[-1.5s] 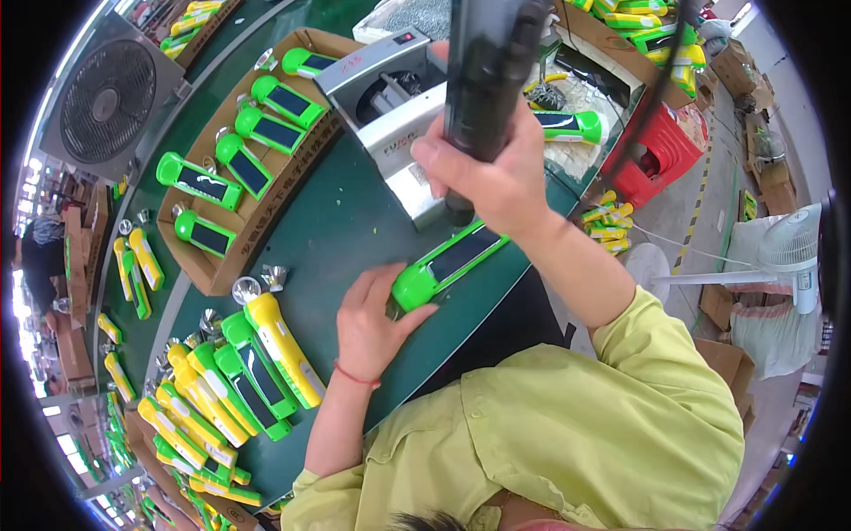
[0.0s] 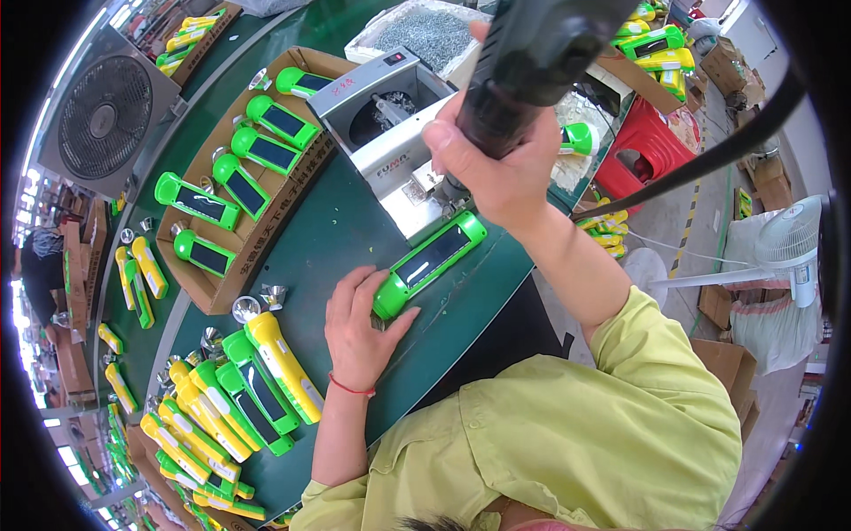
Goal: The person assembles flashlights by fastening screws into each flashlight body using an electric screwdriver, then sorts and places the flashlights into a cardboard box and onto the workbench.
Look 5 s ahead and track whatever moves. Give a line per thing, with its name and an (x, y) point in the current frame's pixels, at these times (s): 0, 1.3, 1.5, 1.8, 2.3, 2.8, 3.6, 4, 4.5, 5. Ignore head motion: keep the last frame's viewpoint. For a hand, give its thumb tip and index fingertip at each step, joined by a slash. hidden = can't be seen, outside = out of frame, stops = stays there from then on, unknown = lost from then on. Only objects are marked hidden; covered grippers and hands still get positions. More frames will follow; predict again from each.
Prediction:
black electric screwdriver: (519, 80) (536, 142) (527, 137) (531, 70) (528, 131) (524, 230) (515, 146) (536, 193) (523, 199) (537, 199)
green and yellow solar flashlight: (429, 264) (429, 265) (430, 263) (449, 255) (447, 259) (440, 262) (428, 266) (182, 259) (216, 233) (216, 233)
green and yellow solar flashlight: (198, 200) (198, 200) (198, 200) (198, 200) (198, 200) (198, 200) (198, 200) (198, 200) (218, 194) (231, 209)
green and yellow solar flashlight: (149, 267) (149, 267) (149, 267) (149, 267) (149, 267) (149, 267) (149, 267) (149, 267) (149, 267) (164, 232)
left hand: (405, 311)/(383, 274) (400, 315)/(385, 277) (395, 316)/(383, 276) (417, 310)/(405, 269) (429, 302)/(416, 260) (432, 302)/(420, 259) (421, 295)/(404, 253) (163, 268)/(167, 236) (220, 212)/(239, 188) (173, 247)/(180, 221)
right hand: (425, 138)/(463, 69) (463, 203)/(493, 148) (460, 198)/(482, 142) (431, 134)/(467, 70) (416, 231)/(441, 156) (423, 269)/(428, 242) (426, 241)/(446, 166) (463, 271)/(486, 210) (449, 249)/(482, 164) (455, 243)/(491, 162)

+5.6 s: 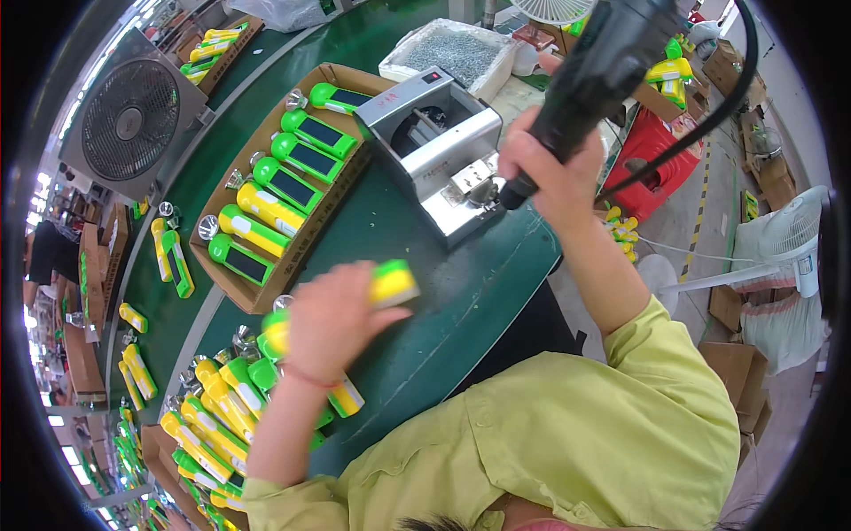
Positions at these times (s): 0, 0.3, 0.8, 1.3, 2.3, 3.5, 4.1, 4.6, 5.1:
black electric screwdriver: (585, 93) (517, 81) (506, 134) (463, 166) (535, 98) (535, 181) (572, 89) (522, 118) (453, 157)
green and yellow solar flashlight: (339, 305) (425, 300) (432, 305) (424, 313) (444, 290) (445, 286) (484, 264) (489, 264) (491, 262)
left hand: (400, 318)/(366, 266) (463, 293)/(447, 268) (479, 295)/(451, 270) (480, 293)/(452, 272) (476, 300)/(446, 263) (429, 326)/(406, 293) (457, 314)/(441, 277) (474, 303)/(455, 268) (475, 302)/(453, 268)
right hand: (505, 141)/(534, 68) (458, 143)/(482, 81) (453, 204)/(476, 153) (434, 228)/(467, 162) (469, 140)/(502, 90) (479, 227)/(509, 169) (485, 145)/(514, 103) (460, 191)/(471, 131) (426, 233)/(443, 162)

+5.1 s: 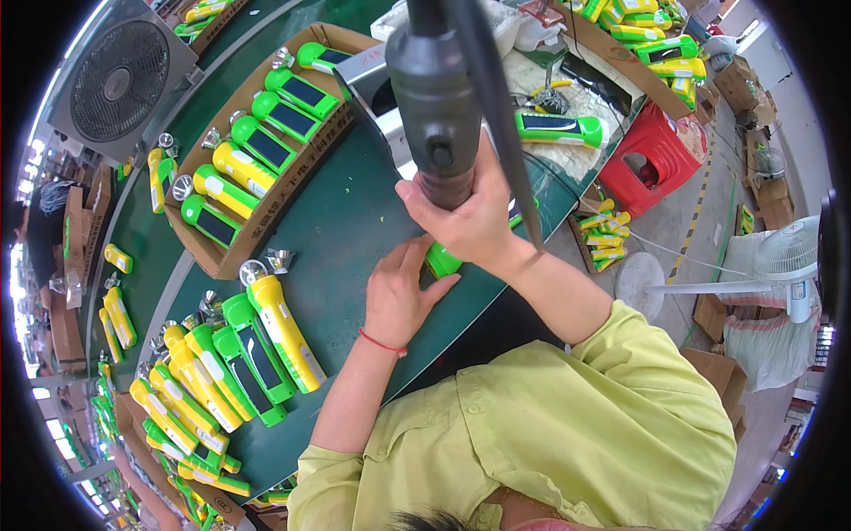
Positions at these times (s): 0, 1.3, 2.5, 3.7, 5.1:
black electric screwdriver: (439, 119) (559, 144) (566, 156) (638, 145) (546, 211)
green and yellow solar flashlight: (472, 239) (450, 240) (443, 244) (367, 291) (294, 79)
left hand: (451, 280)/(430, 241) (437, 272)/(424, 233) (438, 279)/(427, 238) (348, 289)/(350, 272) (299, 90)/(317, 76)
right hand: (400, 198)/(427, 124) (441, 212)/(490, 124) (434, 220)/(461, 202) (522, 213)/(557, 168) (484, 241)/(508, 188)

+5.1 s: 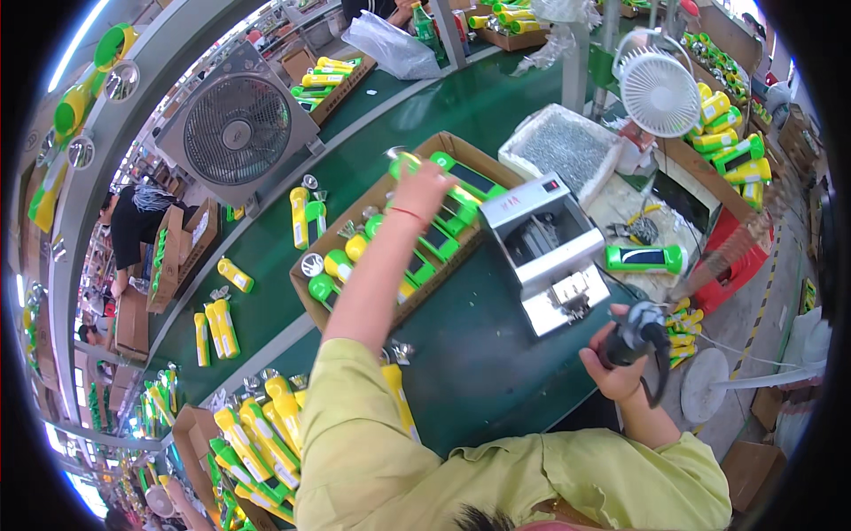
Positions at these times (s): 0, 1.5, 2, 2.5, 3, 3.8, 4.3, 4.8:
black electric screwdriver: (632, 336) (659, 300) (662, 227) (577, 197) (590, 216) (584, 261) (688, 249) (603, 225)
green and yellow solar flashlight: (436, 186) (458, 183) stops
green and yellow solar flashlight: (316, 219) (407, 392) (457, 375) (512, 364) (521, 372) (517, 374) (540, 368) (548, 363)
green and yellow solar flashlight: (300, 218) (329, 384) (360, 398) stops
left hand: (435, 191)/(452, 181) (377, 414)/(398, 375) (463, 397)/(468, 363) (543, 357)/(535, 336) (563, 371)/(551, 341) (565, 370)/(549, 351) (582, 369)/(574, 340) (523, 398)/(506, 367)
right hand: (580, 356)/(606, 314) (589, 333)/(622, 285) (604, 262)/(642, 206) (549, 242)/(570, 180) (559, 257)/(587, 205) (549, 309)/(587, 257) (601, 286)/(635, 241) (562, 266)/(584, 239)

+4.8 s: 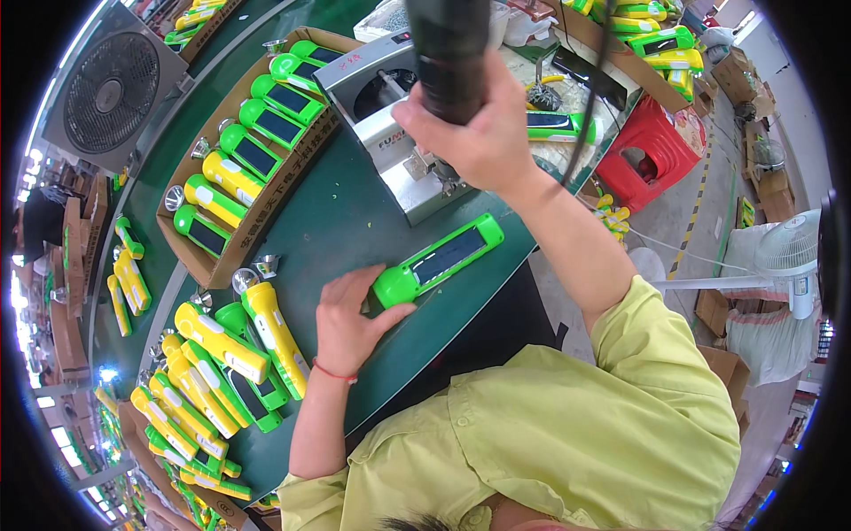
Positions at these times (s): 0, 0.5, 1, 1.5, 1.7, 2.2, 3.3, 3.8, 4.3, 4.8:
black electric screwdriver: (449, 53) (461, 109) (435, 112) (423, 137) (446, 114) (487, 59) (481, 170) (599, 52) (457, 49) (531, 117)
green and yellow solar flashlight: (439, 260) (464, 242) (464, 240) (468, 240) (470, 239) (436, 233) (435, 242) (383, 262) stops
left hand: (413, 307)/(383, 270) (444, 280)/(416, 246) (446, 281)/(415, 246) (441, 282)/(417, 248) (436, 280)/(417, 246) (404, 284)/(387, 245) (425, 272)/(411, 236) (367, 295)/(344, 255) (427, 261)/(414, 227) (428, 259)/(416, 227)
right hand: (400, 113)/(424, 74) (393, 182)/(418, 114) (381, 191)/(406, 146) (383, 213)/(405, 144) (401, 194)/(421, 136) (418, 110)/(446, 64) (405, 232)/(436, 146) (479, 101)/(520, 77) (407, 121)/(432, 39) (427, 194)/(460, 140)

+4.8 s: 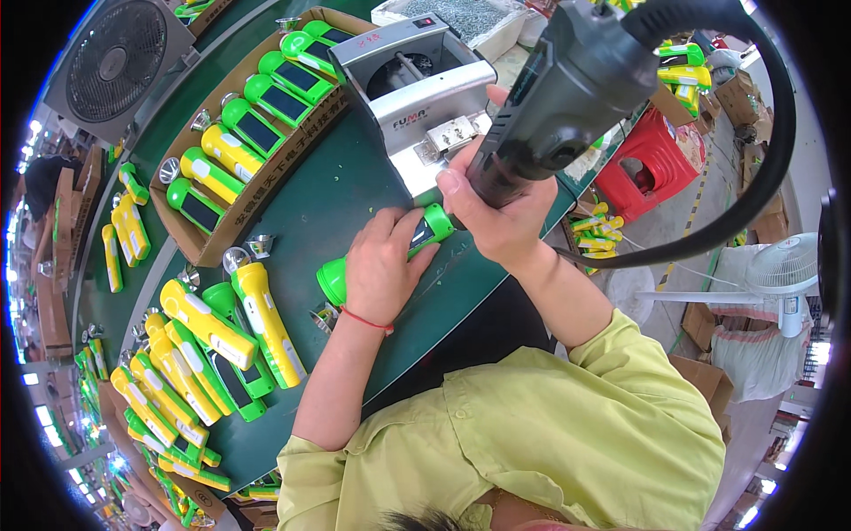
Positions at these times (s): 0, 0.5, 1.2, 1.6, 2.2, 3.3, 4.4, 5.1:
black electric screwdriver: (552, 113) (591, 120) (590, 124) (529, 129) (505, 160) (592, 188) (560, 196) (565, 212)
green and yellow solar flashlight: (386, 254) (383, 255) (385, 253) (387, 249) (401, 243) (381, 285) (237, 119) (273, 113)
left hand: (428, 250)/(419, 217) (442, 255)/(440, 239) (442, 250)/(427, 221) (430, 250)/(418, 223) (410, 246)/(381, 234) (446, 283)/(433, 254) (236, 143)/(256, 123) (166, 163)/(143, 194)
right hand: (440, 180)/(479, 129) (455, 187)/(503, 131) (457, 179)/(501, 144) (430, 193)/(470, 127) (429, 203)/(469, 132) (499, 253)/(547, 175) (496, 236)/(529, 189) (484, 225)/(505, 188)

